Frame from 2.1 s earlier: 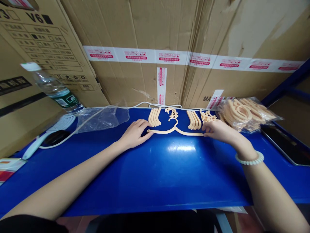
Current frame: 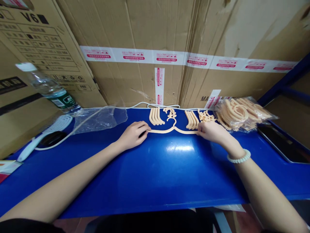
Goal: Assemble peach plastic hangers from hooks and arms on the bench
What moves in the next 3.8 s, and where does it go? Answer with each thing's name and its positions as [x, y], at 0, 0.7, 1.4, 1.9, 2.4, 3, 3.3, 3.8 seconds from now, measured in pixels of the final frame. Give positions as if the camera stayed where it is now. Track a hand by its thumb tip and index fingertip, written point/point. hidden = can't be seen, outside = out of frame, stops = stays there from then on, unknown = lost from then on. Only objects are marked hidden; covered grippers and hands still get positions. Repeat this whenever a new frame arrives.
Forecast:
left hand: [148, 131]/[151, 132] [148, 130]/[151, 129] [148, 130]/[151, 129] [147, 130]/[150, 129] [147, 130]/[149, 131] [147, 129]/[149, 130] [147, 129]/[150, 129] [151, 133]/[154, 123]
right hand: [199, 132]/[200, 133] [202, 134]/[201, 133] [204, 134]/[205, 138] [201, 132]/[202, 132] [199, 131]/[201, 132] [199, 133]/[203, 134] [200, 136]/[204, 141] [200, 137]/[202, 141]

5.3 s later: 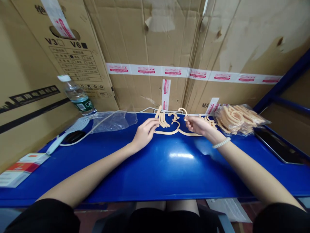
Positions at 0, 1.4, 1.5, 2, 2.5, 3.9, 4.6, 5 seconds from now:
peach plastic hanger hook: [184, 111] [180, 132] [179, 131] [180, 132] [181, 132] [178, 128] [174, 129] [175, 132]
peach plastic hanger arm: [157, 114] [160, 139] [160, 139] [160, 139] [159, 136] [160, 131] [159, 130] [161, 130]
peach plastic hanger arm: [191, 123] [191, 123] [191, 123] [191, 123] [191, 123] [192, 121] [190, 125] [186, 130]
left hand: [157, 126]/[161, 126] [174, 145]/[168, 144] [174, 145]/[168, 145] [173, 147]/[166, 146] [175, 144]/[169, 140] [173, 140]/[167, 133] stops
right hand: [181, 117]/[185, 121] [175, 141]/[175, 142] [174, 141]/[175, 142] [173, 142]/[176, 143] [172, 141]/[175, 143] [192, 119]/[191, 120] [181, 134]/[182, 127] [177, 140]/[178, 134]

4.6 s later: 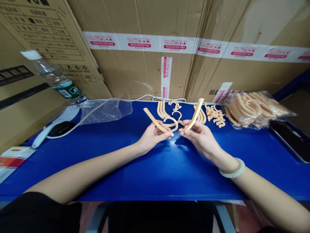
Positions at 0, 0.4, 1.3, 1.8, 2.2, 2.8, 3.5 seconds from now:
peach plastic hanger hook: [174, 122] [176, 126] [170, 126] [170, 115] [179, 114] [181, 119] [182, 118]
peach plastic hanger arm: [156, 123] [159, 123] [159, 125] [151, 118] [158, 124] [166, 130] [166, 129]
peach plastic hanger arm: [195, 117] [190, 123] [191, 125] [187, 130] [190, 129] [194, 133] [193, 131]
left hand: [172, 135]/[163, 126] [172, 137]/[165, 128] [173, 139]/[165, 132] [166, 130]/[159, 124] [157, 124]/[153, 121] [158, 128]/[158, 126] [158, 129]/[161, 127]
right hand: [183, 130]/[185, 120] [177, 137]/[179, 128] [176, 138]/[180, 133] [187, 131]/[189, 128] [202, 127]/[201, 126] [207, 133]/[203, 128] [202, 132]/[205, 130]

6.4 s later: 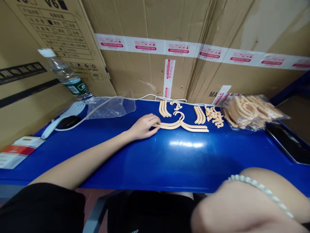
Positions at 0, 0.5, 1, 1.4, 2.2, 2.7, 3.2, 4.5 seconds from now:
left hand: [159, 127]/[161, 125] [160, 126]/[161, 126] [160, 126]/[160, 127] [160, 125]/[159, 127] [159, 125]/[160, 124] [154, 117]/[158, 119] [155, 115]/[159, 115] [160, 113]/[161, 115]

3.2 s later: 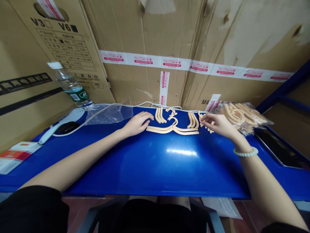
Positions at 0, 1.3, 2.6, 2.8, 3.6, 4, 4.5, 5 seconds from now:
peach plastic hanger hook: hidden [174, 106] [178, 126] [177, 126] [178, 128] [175, 124] [173, 121] [173, 120]
peach plastic hanger arm: [156, 116] [153, 113] [157, 133] [158, 134] [158, 128] [156, 125] stops
left hand: [149, 121]/[153, 121] [154, 119]/[155, 121] [166, 136]/[162, 137] [167, 138]/[163, 139] [167, 138]/[164, 130] [168, 135]/[163, 131] [167, 134]/[162, 128] [167, 134]/[161, 128]
right hand: [201, 122]/[201, 123] [181, 105]/[180, 106] [173, 134]/[173, 135] [173, 134]/[174, 134] [169, 136]/[172, 136] [177, 126]/[174, 128] [188, 124]/[184, 125] [190, 114]/[189, 113]

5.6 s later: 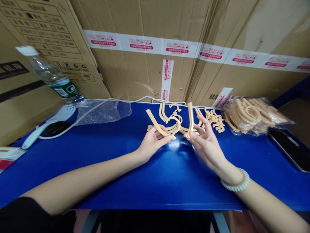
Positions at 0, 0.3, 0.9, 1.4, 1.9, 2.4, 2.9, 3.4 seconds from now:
peach plastic hanger hook: [178, 123] [178, 125] [178, 131] [181, 131] [184, 128] [171, 111] [181, 122] [182, 124]
peach plastic hanger arm: [156, 126] [157, 126] [159, 127] [159, 127] [157, 129] [148, 119] [162, 135] [164, 136]
peach plastic hanger arm: [191, 121] [194, 127] [191, 129] [194, 130] [194, 131] [185, 132] [192, 138] [191, 138]
left hand: [174, 139]/[166, 131] [175, 140]/[167, 132] [174, 142]/[167, 134] [175, 143]/[167, 134] [176, 143]/[166, 135] [159, 122]/[152, 120] [160, 134]/[153, 130] [159, 134]/[155, 134]
right hand: [189, 133]/[195, 116] [182, 137]/[183, 126] [181, 139]/[179, 128] [180, 141]/[182, 134] [178, 142]/[181, 137] [194, 135]/[195, 133] [203, 136]/[204, 137] [202, 137]/[198, 129]

